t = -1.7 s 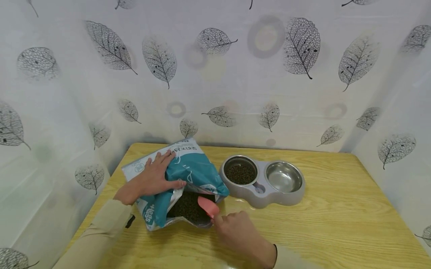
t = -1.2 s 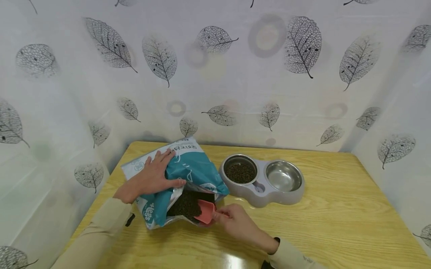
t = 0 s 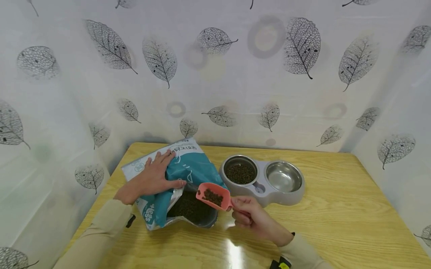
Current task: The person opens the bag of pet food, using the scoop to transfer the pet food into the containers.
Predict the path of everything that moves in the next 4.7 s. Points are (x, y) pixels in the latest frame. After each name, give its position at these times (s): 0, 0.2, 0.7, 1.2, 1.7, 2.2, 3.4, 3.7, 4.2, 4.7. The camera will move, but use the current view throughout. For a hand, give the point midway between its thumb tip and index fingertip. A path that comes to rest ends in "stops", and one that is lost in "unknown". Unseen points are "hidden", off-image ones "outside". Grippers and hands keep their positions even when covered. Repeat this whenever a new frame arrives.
pink plastic scoop: (215, 197) (222, 190) (229, 183) (248, 166) (250, 168) (249, 168) (227, 202) (214, 215) (210, 217) (206, 214)
right hand: (231, 206) (237, 201) (243, 193) (255, 176) (255, 179) (253, 180) (246, 207) (231, 219) (220, 222) (216, 220)

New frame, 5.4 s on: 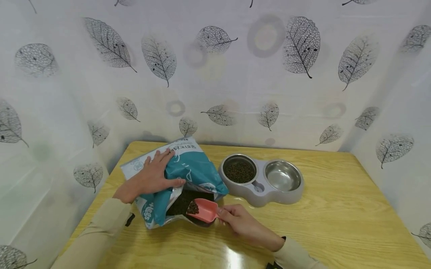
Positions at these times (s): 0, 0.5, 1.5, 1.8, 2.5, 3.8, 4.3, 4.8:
pink plastic scoop: (205, 211) (208, 207) (236, 173) (248, 169) (248, 167) (228, 193) (212, 211) (211, 214)
right hand: (218, 217) (224, 215) (244, 184) (253, 177) (251, 178) (246, 200) (228, 216) (221, 219)

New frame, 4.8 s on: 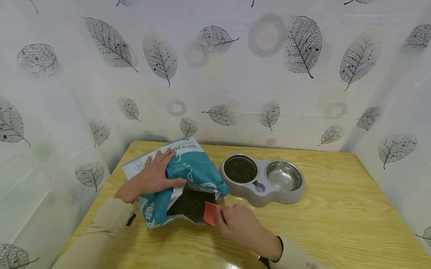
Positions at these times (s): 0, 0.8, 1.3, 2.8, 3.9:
pink plastic scoop: (212, 214) (207, 212) (207, 208) (247, 170) (253, 164)
right hand: (222, 219) (216, 218) (221, 214) (252, 179) (258, 176)

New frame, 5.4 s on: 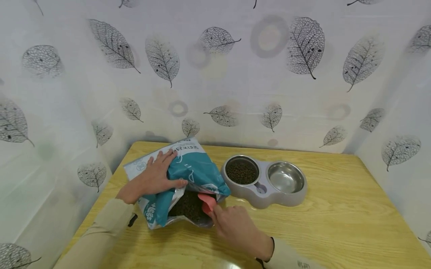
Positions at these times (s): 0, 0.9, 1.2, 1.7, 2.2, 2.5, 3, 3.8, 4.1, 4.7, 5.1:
pink plastic scoop: (209, 204) (207, 211) (206, 211) (206, 203) (221, 185) (241, 171) (250, 168) (244, 171) (231, 191) (211, 218) (208, 212)
right hand: (215, 218) (216, 219) (218, 220) (222, 215) (233, 195) (248, 181) (257, 179) (254, 183) (249, 200) (223, 222) (216, 217)

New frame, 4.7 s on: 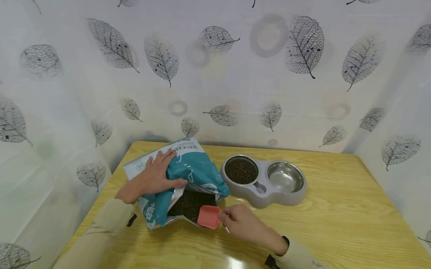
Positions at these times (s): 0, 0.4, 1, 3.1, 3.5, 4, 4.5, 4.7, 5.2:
pink plastic scoop: (210, 217) (207, 211) (207, 209) (293, 173) (284, 173) (247, 196) (218, 217) (214, 220) (206, 216)
right hand: (222, 221) (215, 216) (217, 216) (300, 188) (292, 185) (263, 208) (231, 223) (225, 226) (216, 220)

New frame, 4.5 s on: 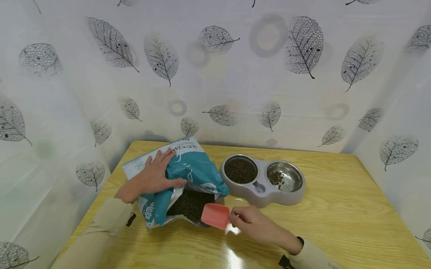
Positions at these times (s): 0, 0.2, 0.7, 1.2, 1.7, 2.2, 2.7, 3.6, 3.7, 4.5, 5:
pink plastic scoop: (217, 216) (213, 220) (205, 216) (205, 210) (206, 208) (209, 202) (249, 176) (294, 175) (294, 174) (245, 195) (216, 212)
right hand: (230, 223) (224, 225) (216, 219) (216, 218) (219, 216) (226, 213) (260, 189) (300, 189) (302, 190) (263, 206) (232, 221)

